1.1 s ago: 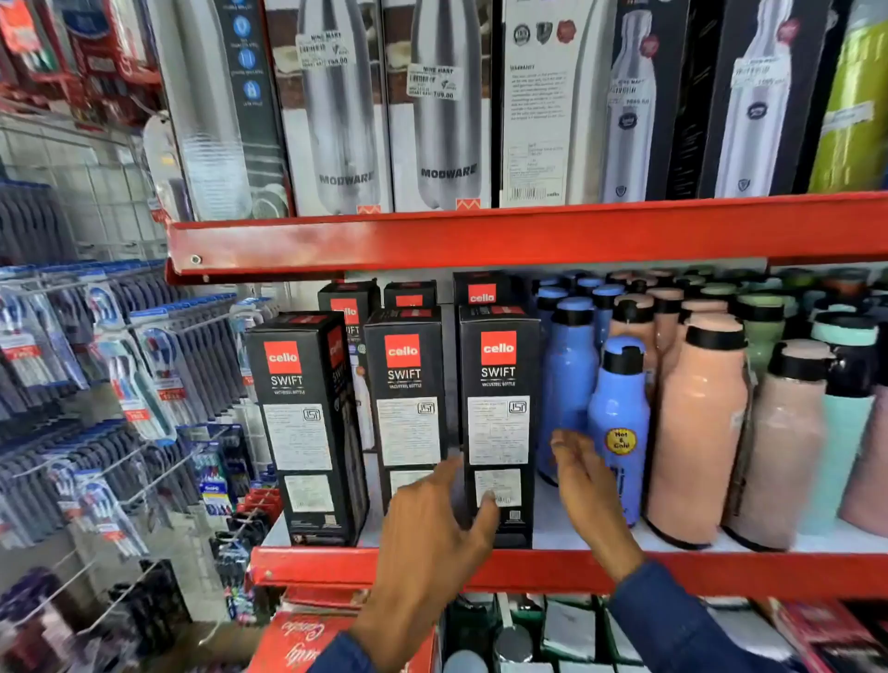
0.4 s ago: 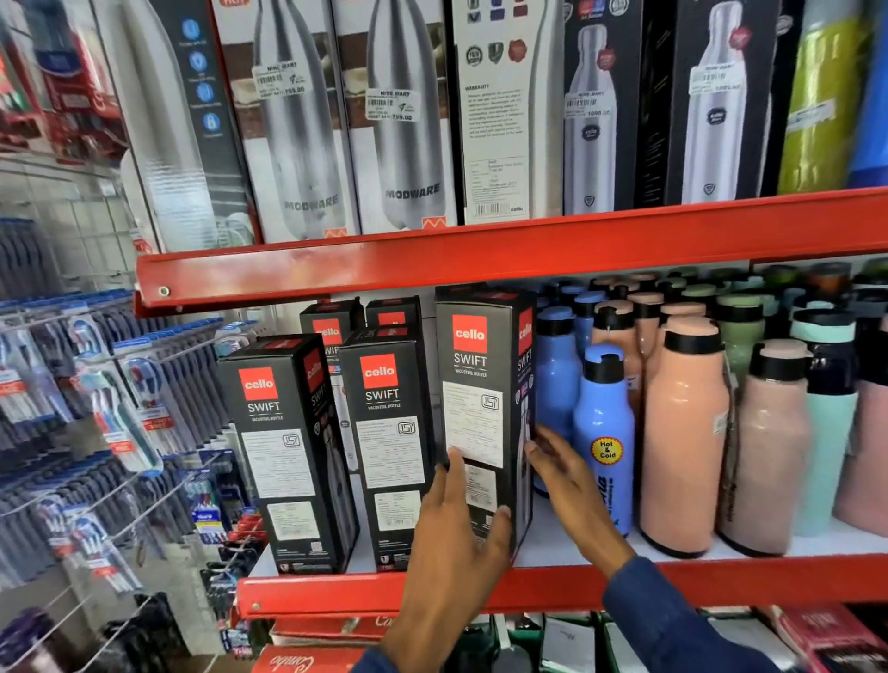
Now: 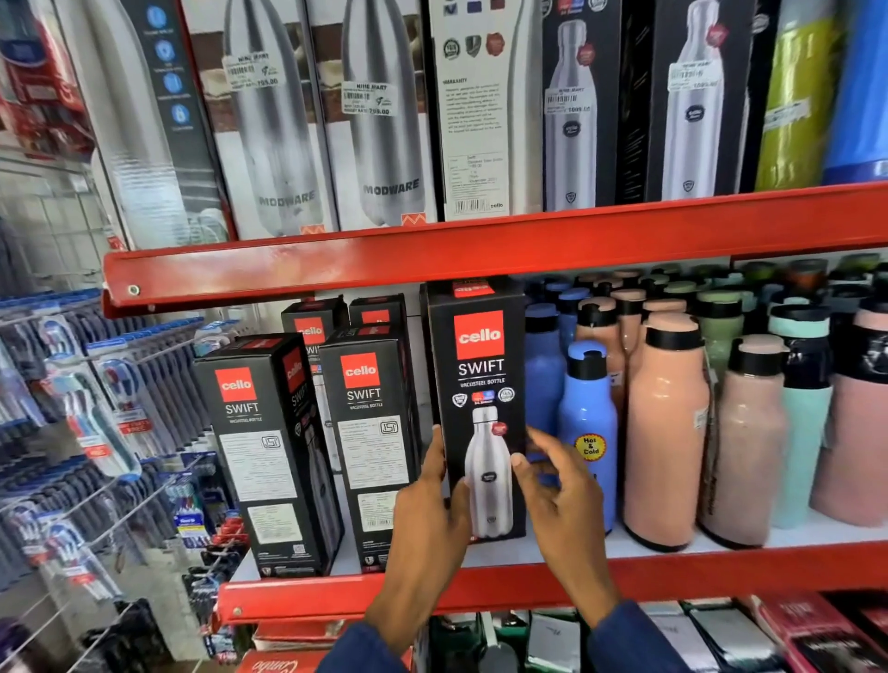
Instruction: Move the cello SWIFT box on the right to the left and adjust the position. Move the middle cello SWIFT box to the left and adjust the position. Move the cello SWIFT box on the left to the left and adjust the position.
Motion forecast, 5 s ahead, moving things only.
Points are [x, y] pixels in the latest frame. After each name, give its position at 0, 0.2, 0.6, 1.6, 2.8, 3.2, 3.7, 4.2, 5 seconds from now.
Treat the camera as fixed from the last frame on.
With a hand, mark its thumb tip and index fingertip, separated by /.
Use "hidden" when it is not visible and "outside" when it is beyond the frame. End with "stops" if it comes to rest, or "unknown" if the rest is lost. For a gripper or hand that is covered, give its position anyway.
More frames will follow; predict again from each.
black cello SWIFT bottle box: [483, 413] [479, 432] stops
black cello SWIFT bottle box: [269, 457] [269, 457] [269, 457] [269, 457] [269, 457] [269, 457] [262, 452] [283, 442] [280, 454]
left hand: [467, 476]/[442, 415] [460, 490]/[445, 441] [459, 498]/[450, 472] [377, 525]/[340, 446] [361, 510]/[342, 453] [281, 535]/[275, 517] [290, 511]/[227, 459] [236, 503]/[246, 439] [255, 559]/[263, 531]
right hand: [519, 461]/[523, 431] [511, 474]/[516, 446] [509, 494]/[516, 459] [412, 489]/[403, 450] [399, 513]/[417, 466] [357, 530]/[342, 508] [291, 491]/[287, 451] [285, 499]/[311, 461] [297, 566]/[316, 517]

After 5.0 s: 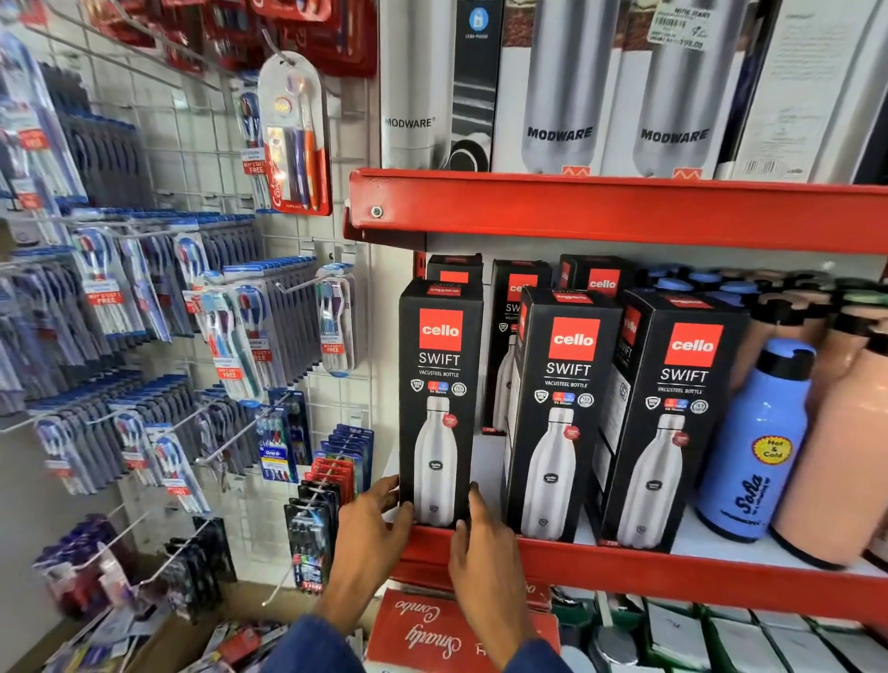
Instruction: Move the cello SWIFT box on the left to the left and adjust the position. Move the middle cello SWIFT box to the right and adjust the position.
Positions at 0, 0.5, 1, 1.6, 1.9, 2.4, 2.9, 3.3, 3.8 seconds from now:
black cello SWIFT bottle box: [666, 422] [666, 422] [666, 422] [666, 422] [666, 422] [666, 422] [664, 421] [648, 422] [646, 424]
black cello SWIFT bottle box: [559, 415] [559, 415] [559, 415] [545, 414] [540, 412] stops
left hand: [405, 504]/[410, 478] [404, 512]/[399, 484] [495, 543]/[492, 502] [537, 550]/[496, 478] [542, 558]/[489, 482] [560, 545]/[566, 507] [640, 545]/[614, 478] [631, 551]/[593, 482] [623, 552]/[590, 491]
right hand: [457, 518]/[470, 473] [458, 532]/[473, 484] [567, 560]/[584, 523] [558, 544]/[570, 491] [556, 548]/[570, 489] [658, 551]/[667, 530] [663, 537]/[675, 487] [658, 547]/[657, 493] [652, 548]/[653, 494]

